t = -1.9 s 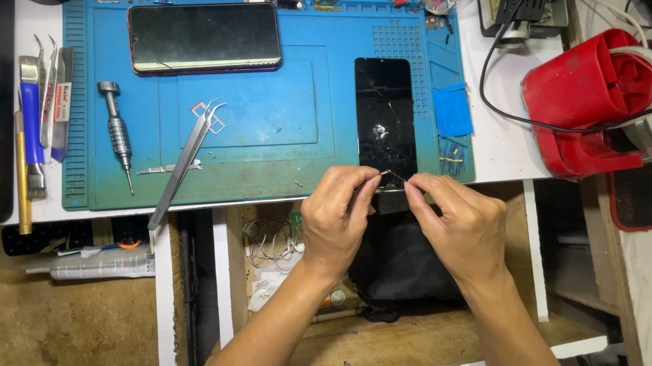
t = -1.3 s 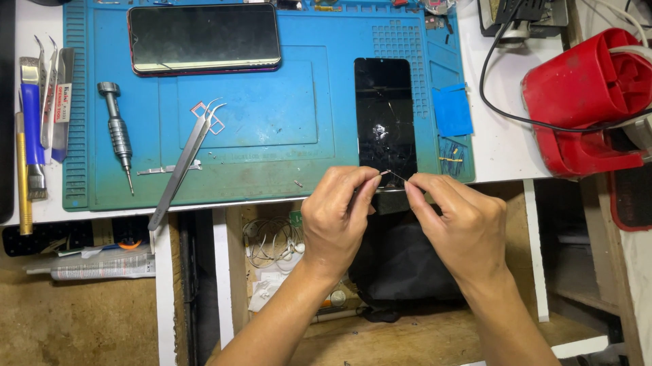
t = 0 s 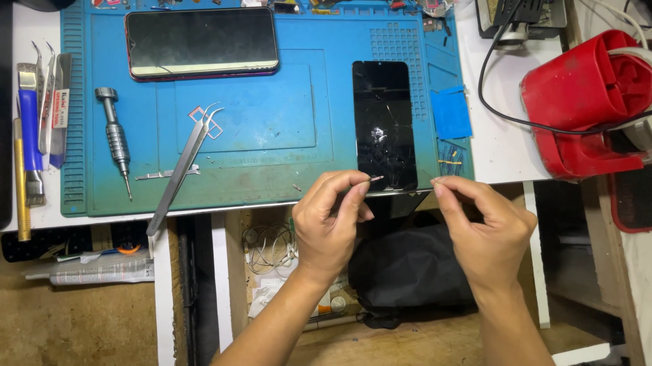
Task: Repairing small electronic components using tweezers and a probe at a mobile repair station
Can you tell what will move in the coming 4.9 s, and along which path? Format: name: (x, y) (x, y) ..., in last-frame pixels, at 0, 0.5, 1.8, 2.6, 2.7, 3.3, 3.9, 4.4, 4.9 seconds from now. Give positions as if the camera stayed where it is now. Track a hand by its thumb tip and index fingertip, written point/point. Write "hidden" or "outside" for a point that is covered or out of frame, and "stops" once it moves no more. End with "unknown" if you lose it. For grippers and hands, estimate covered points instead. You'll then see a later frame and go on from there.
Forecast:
long pink phone side button: (375, 179) (371, 182) (369, 182) (352, 210) (353, 211) (356, 214) stops
thin wire probe: (424, 187) (425, 190) (410, 165) (373, 225) stops
left hand: (360, 183)/(366, 182) (358, 184)/(362, 186) (356, 184)/(358, 182) (340, 220)/(339, 214) (342, 222)/(340, 215) (348, 226)/(342, 219) stops
right hand: (439, 183)/(441, 181) (449, 184)/(451, 179) (425, 172)/(420, 170) (377, 239)/(383, 238) (377, 237)/(384, 237) (377, 232)/(379, 231) stops

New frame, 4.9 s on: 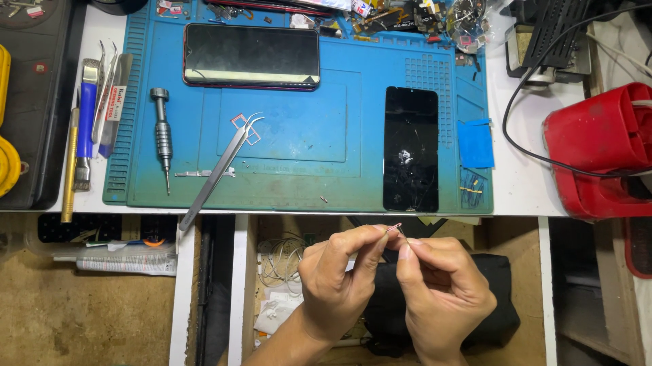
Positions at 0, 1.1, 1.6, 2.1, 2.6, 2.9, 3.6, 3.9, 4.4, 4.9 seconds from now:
long pink phone side button: (394, 227) (376, 215) (385, 218) (390, 222) (388, 223) (386, 222) (383, 221) (383, 221) (380, 221) (386, 217)
thin wire probe: (402, 235) (427, 232) (430, 230) (416, 258) (411, 263) (409, 263) stops
left hand: (386, 241)/(379, 231) (364, 224)/(364, 222) (371, 225)/(371, 222) (375, 230)/(377, 227) (370, 230)/(378, 222) (368, 230)/(376, 219) (363, 224)/(372, 214) (363, 223)/(371, 214) (365, 221)/(369, 213) (372, 226)/(375, 216)
right hand: (405, 245)/(409, 245) (426, 244)/(432, 241) (434, 242)/(434, 236) (423, 268)/(422, 260) (420, 270)/(417, 262) (417, 272)/(415, 265) (412, 275)/(409, 266) (412, 275)/(408, 268) (411, 275)/(407, 268) (411, 270)/(409, 265)

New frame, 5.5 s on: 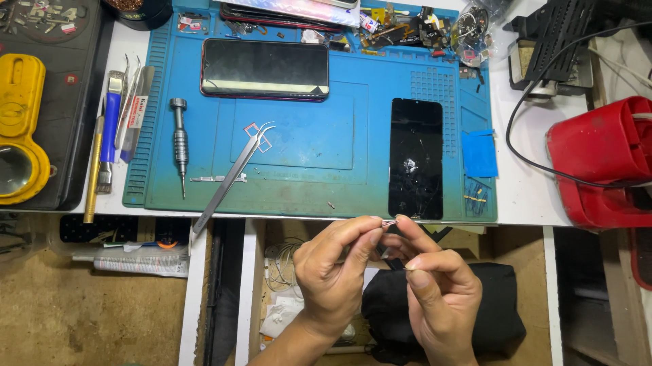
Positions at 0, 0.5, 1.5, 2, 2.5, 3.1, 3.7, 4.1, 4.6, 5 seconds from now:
long pink phone side button: (388, 223) (386, 221) (292, 188) stops
thin wire probe: (405, 267) (406, 266) (430, 241) (428, 237) (430, 237) (427, 236) (429, 236) (428, 235) (427, 231) (421, 227)
left hand: (375, 231)/(378, 223) (376, 228)/(376, 221) (287, 194)/(285, 191) (294, 195)/(282, 196) (289, 203)/(284, 186) (288, 206)/(288, 195) (297, 211)/(295, 209) (319, 195)/(317, 200) (310, 193)/(315, 199) (319, 196)/(315, 199)
right hand: (414, 274)/(411, 270) (413, 273)/(409, 269) (435, 252)/(434, 251) (433, 247)/(434, 248) (435, 247)/(434, 248) (433, 246)/(432, 246) (433, 245)/(434, 245) (433, 245)/(433, 245) (431, 244)/(426, 241) (426, 236)/(421, 232)

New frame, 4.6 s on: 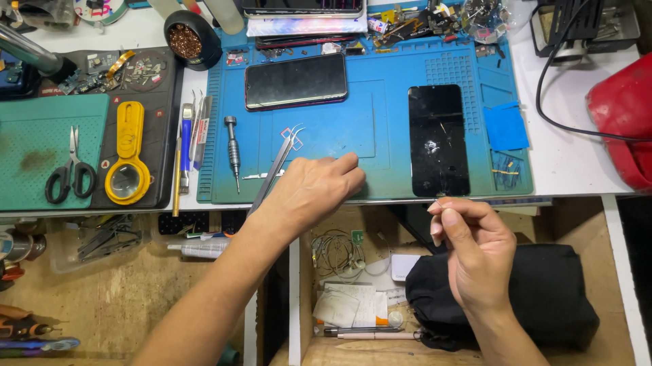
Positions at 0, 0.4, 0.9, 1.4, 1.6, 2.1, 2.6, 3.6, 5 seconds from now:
short pink phone side button: hidden hidden hidden hidden hidden (394, 230) (365, 217) (360, 223) (374, 227)
thin wire probe: (443, 201) (440, 199) (448, 199) (460, 205) (449, 207) (427, 208) (413, 195) (381, 203) (395, 209)
left hand: (338, 181)/(342, 185) (347, 183)/(344, 186) (380, 195)/(370, 193) (417, 214)/(413, 233) (412, 222)/(406, 233) (390, 233)/(388, 241) (361, 221)/(366, 214) (351, 223)/(331, 171) (356, 226)/(357, 219)
right hand: (447, 213)/(444, 211) (445, 207)/(440, 205) (454, 204)/(443, 204) (463, 212)/(450, 217) (449, 216)/(439, 224) (436, 218)/(439, 214) (421, 212)/(410, 214) (376, 227)/(382, 212) (389, 230)/(399, 223)

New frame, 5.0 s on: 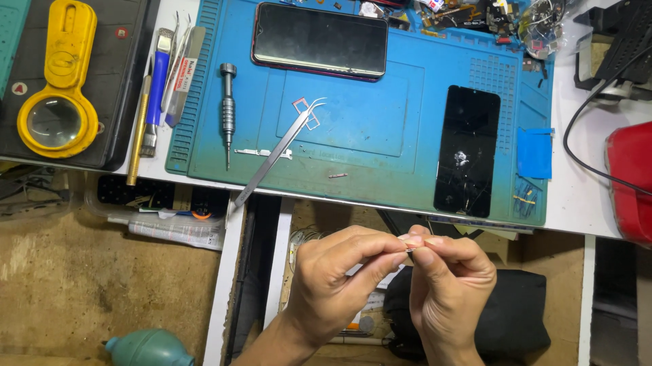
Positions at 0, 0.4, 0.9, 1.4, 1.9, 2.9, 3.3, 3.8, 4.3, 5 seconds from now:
short pink phone side button: (409, 250) (408, 249) (408, 248) (408, 249) (408, 249) (399, 241) (396, 242) (407, 254) stops
thin wire probe: (430, 230) (427, 230) (427, 232) (427, 232) (430, 235) (440, 211) (443, 211) (434, 227) (431, 230) (428, 229)
left hand: (404, 254)/(406, 246) (401, 252)/(404, 245) (400, 250)/(403, 245) (399, 250)/(404, 242) (397, 248)/(399, 241) (389, 244)/(389, 244) (384, 244)/(384, 242) (399, 257)/(397, 254) (402, 258)/(403, 248) (402, 257)/(402, 252)
right hand: (419, 253)/(433, 248) (419, 254)/(432, 247) (416, 253)/(430, 250) (417, 254)/(431, 249) (420, 253)/(435, 251) (441, 228)/(444, 213) (457, 224)/(456, 220) (424, 259)/(441, 235) (419, 257)/(441, 249) (416, 258)/(439, 248)

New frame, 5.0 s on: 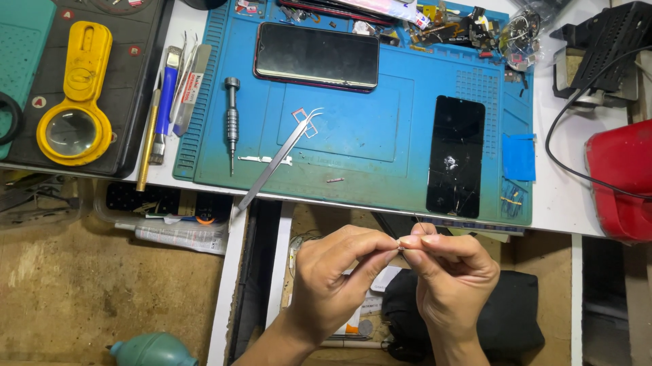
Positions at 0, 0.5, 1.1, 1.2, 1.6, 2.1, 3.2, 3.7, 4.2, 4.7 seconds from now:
short pink phone side button: (399, 248) (398, 245) (397, 244) (398, 244) (399, 242) (402, 243) (405, 237) (465, 194) (449, 185) (449, 187)
thin wire probe: (420, 227) (418, 225) (415, 223) (417, 223) (474, 208) (503, 193) (477, 195) (488, 198) (480, 190) (479, 192)
left hand: (396, 250)/(395, 246) (393, 248)/(392, 244) (392, 246)/(390, 245) (392, 246)/(391, 245) (390, 244)/(388, 246) (393, 244)/(393, 246) (396, 239)/(398, 240) (455, 192)/(460, 193) (439, 186)/(442, 186) (441, 184)/(442, 186)
right hand: (409, 254)/(430, 244) (409, 253)/(427, 241) (404, 250)/(421, 238) (410, 248)/(422, 237) (489, 217)/(490, 208) (520, 197)/(520, 182) (490, 203)/(493, 196) (501, 200)/(497, 197) (494, 201)/(490, 198) (492, 202)/(488, 200)

